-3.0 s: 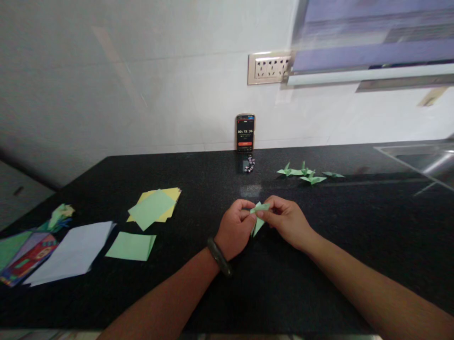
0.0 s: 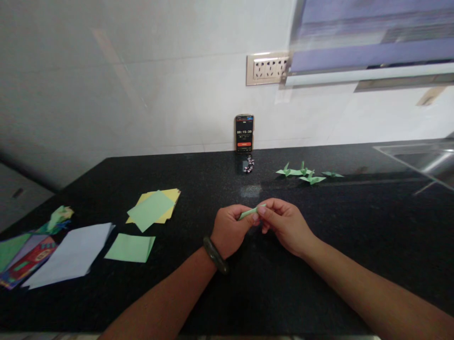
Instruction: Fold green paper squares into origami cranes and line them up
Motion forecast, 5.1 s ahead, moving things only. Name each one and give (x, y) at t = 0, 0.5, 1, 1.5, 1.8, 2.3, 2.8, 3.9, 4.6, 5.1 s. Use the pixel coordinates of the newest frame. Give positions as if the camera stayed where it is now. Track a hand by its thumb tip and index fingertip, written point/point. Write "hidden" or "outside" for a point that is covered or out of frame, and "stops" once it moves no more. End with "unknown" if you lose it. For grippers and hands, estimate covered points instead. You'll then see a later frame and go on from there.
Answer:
partly folded green origami paper: (251, 212) (251, 213) (252, 215) (252, 215) (256, 216) (254, 213) (254, 211) (258, 213) (260, 204) (255, 208)
left hand: (259, 214)/(258, 219) (261, 216)/(259, 221) (261, 218)/(260, 222) (264, 219)/(262, 221) (258, 209)/(262, 219) (263, 220)/(259, 219) (263, 221)/(257, 218) (260, 209)/(264, 222) (252, 207)/(254, 219) (261, 215)/(257, 220)
right hand: (259, 207)/(257, 213) (257, 207)/(258, 216) (258, 207)/(258, 215) (258, 208)/(258, 216) (262, 206)/(262, 213) (262, 205)/(263, 212) (259, 211)/(259, 210) (258, 211)/(264, 219) (267, 198)/(273, 206) (259, 207)/(265, 215)

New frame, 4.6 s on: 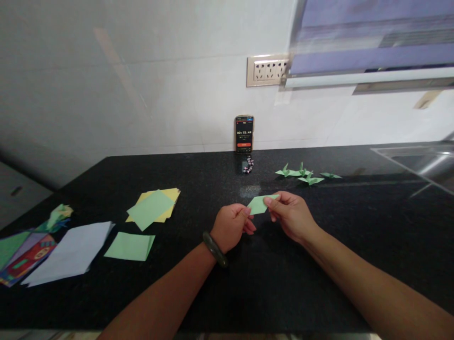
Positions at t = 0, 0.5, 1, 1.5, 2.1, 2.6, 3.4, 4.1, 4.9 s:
partly folded green origami paper: (259, 204) (254, 208) (251, 207) (256, 221) (254, 200) (253, 198) (252, 202) (253, 207) (252, 206)
left hand: (251, 207)/(253, 218) (260, 215)/(257, 220) (244, 202)/(242, 214) (250, 228)/(254, 226) (249, 199)/(231, 185) (258, 200)/(258, 196) (259, 201)/(262, 201) (255, 200)/(259, 207) (258, 202)/(259, 203)
right hand: (266, 198)/(272, 206) (259, 206)/(264, 214) (261, 210)/(266, 215) (267, 221)/(270, 226) (265, 203)/(268, 210) (263, 202)/(262, 197) (266, 204)/(258, 204) (266, 211)/(258, 210) (260, 206)/(261, 213)

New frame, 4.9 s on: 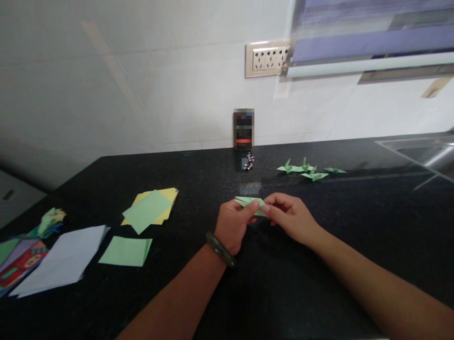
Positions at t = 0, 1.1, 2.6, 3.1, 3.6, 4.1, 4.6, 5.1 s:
left hand: (260, 200)/(261, 202) (248, 191)/(256, 196) (263, 203)/(262, 201) (265, 205)/(266, 202) (263, 203)/(265, 203) (259, 199)/(263, 203) (255, 197)/(261, 202) (259, 199)/(262, 201)
right hand: (263, 205)/(264, 212) (262, 206)/(262, 211) (268, 201)/(265, 198) (267, 204)/(269, 204) (266, 204)/(262, 201) (266, 208)/(257, 204) (268, 211)/(258, 207) (269, 197)/(268, 202)

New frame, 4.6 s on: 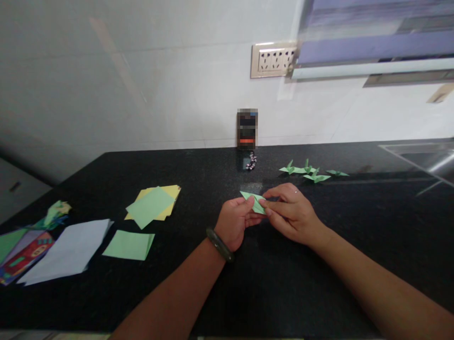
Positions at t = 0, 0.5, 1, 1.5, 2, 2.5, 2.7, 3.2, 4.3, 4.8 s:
partly folded green origami paper: (256, 201) (260, 204) (257, 202) (257, 205) (259, 201) (255, 222) (255, 215) (261, 204) (256, 203) (260, 207)
left hand: (257, 197)/(263, 202) (261, 199)/(264, 201) (260, 199)/(262, 200) (265, 203)/(262, 203) (260, 196)/(264, 201) (268, 207)/(269, 209) (258, 198)/(263, 198) (266, 203)/(268, 203) (260, 199)/(264, 205) (267, 206)/(267, 207)
right hand: (269, 211)/(260, 206) (271, 197)/(270, 202) (265, 207)/(260, 212) (260, 210)/(266, 219) (260, 210)/(267, 218) (264, 216)/(256, 208) (266, 209)/(263, 211) (269, 202)/(264, 201) (270, 211)/(256, 204) (272, 206)/(264, 206)

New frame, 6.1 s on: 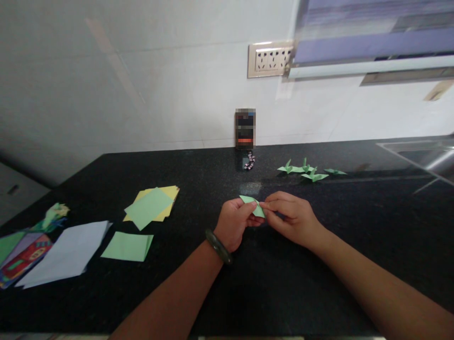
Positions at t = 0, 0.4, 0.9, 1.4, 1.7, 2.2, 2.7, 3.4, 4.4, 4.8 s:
partly folded green origami paper: (255, 205) (256, 205) (257, 206) (256, 206) (259, 207) (257, 207) (254, 205) (261, 196) (257, 204) (257, 206)
left hand: (260, 202)/(262, 208) (263, 202)/(264, 208) (262, 202)/(266, 208) (265, 204)/(266, 208) (264, 203)/(265, 207) (263, 203)/(264, 206) (265, 202)/(259, 204) (261, 201)/(260, 203) (267, 210)/(261, 199) (265, 208)/(264, 208)
right hand: (268, 210)/(258, 211) (266, 207)/(259, 207) (266, 206)/(260, 208) (266, 208)/(260, 209) (265, 201)/(263, 208) (264, 204)/(263, 209) (261, 206)/(263, 211) (265, 201)/(265, 204) (266, 202)/(264, 202) (266, 205)/(263, 203)

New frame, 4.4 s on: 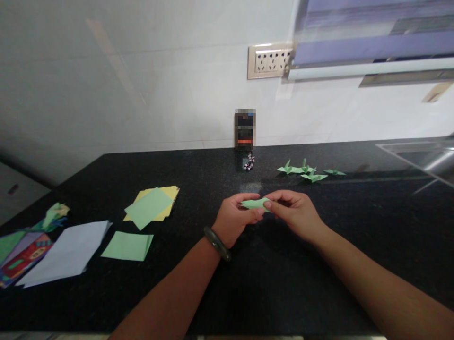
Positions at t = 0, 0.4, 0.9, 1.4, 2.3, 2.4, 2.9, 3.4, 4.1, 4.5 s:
partly folded green origami paper: (257, 204) (256, 206) (258, 209) (257, 209) (261, 214) (261, 213) (255, 205) (259, 199) (258, 205) (258, 208)
left hand: (266, 209)/(260, 199) (264, 208)/(263, 208) (265, 209)/(265, 211) (264, 210)/(263, 212) (265, 214)/(261, 213) (264, 211)/(260, 211) (258, 201)/(262, 200) (256, 200)/(252, 198) (256, 204)/(258, 201) (260, 206)/(260, 204)
right hand: (265, 202)/(263, 202) (266, 205)/(262, 203) (269, 208)/(265, 210) (268, 210)/(262, 212) (266, 211)/(265, 212) (264, 210)/(265, 212) (262, 206)/(264, 210) (265, 207)/(269, 203) (267, 211)/(260, 209) (265, 208)/(261, 211)

